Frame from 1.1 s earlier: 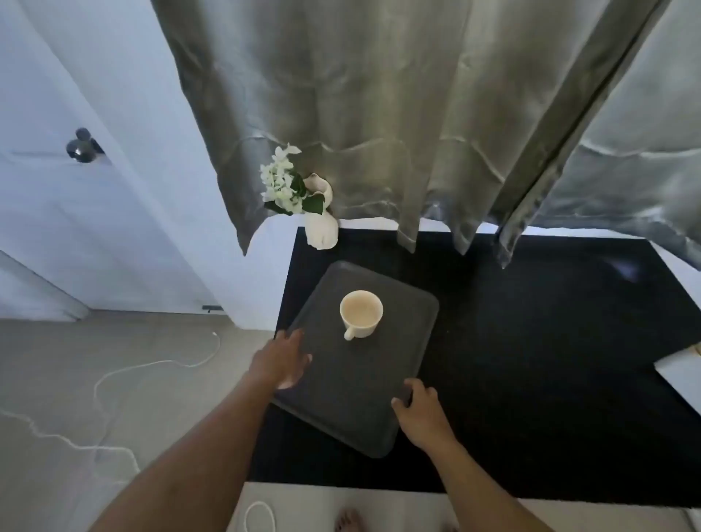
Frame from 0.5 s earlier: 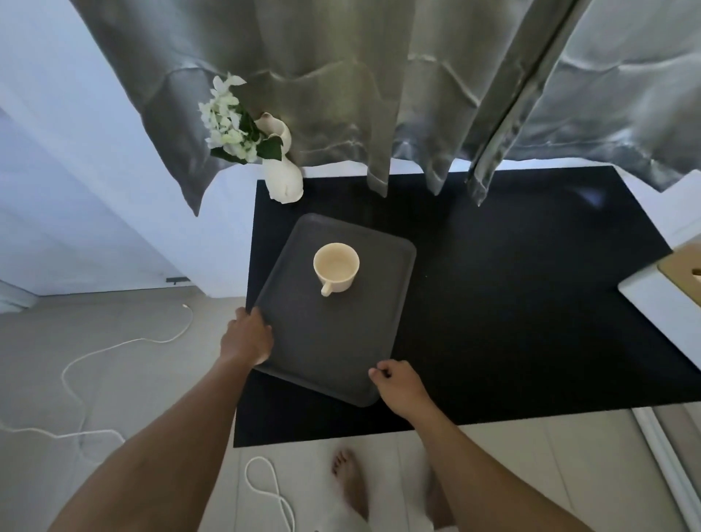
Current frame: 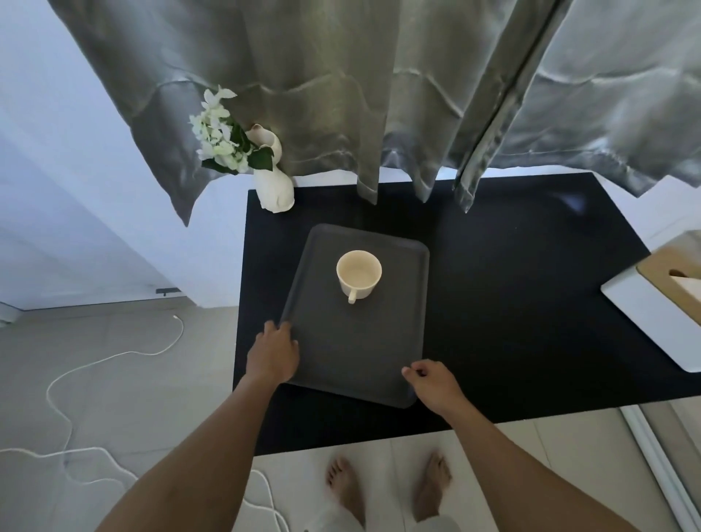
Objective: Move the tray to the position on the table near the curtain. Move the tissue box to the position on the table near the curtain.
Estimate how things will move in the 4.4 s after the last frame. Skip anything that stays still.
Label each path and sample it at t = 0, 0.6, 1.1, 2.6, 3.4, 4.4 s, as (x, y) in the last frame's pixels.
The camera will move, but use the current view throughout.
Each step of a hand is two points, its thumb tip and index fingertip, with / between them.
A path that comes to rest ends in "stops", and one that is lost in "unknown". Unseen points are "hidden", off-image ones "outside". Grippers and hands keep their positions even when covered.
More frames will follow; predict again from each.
dark gray tray with a cream cup: (356, 313) (378, 303) (373, 285) (376, 253) stops
left hand: (295, 339)/(288, 326) (325, 338)/(313, 321) (322, 318)/(319, 329) (334, 276)/(340, 285) (422, 286)/(418, 296) (687, 257)/(669, 239)
right hand: (403, 366)/(410, 364) (447, 348)/(459, 341) (457, 305)/(453, 317) (464, 262)/(454, 272) (528, 281)/(514, 296) outside

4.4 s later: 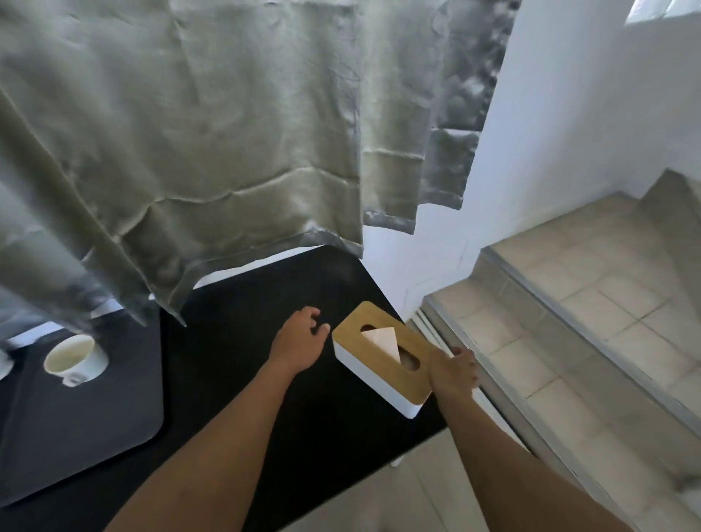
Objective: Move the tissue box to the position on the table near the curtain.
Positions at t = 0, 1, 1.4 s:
left hand: (327, 325)/(320, 309) (365, 323)/(354, 310) (347, 339)/(333, 328)
right hand: (439, 355)/(454, 351) (413, 364)/(435, 373) (403, 359)/(420, 361)

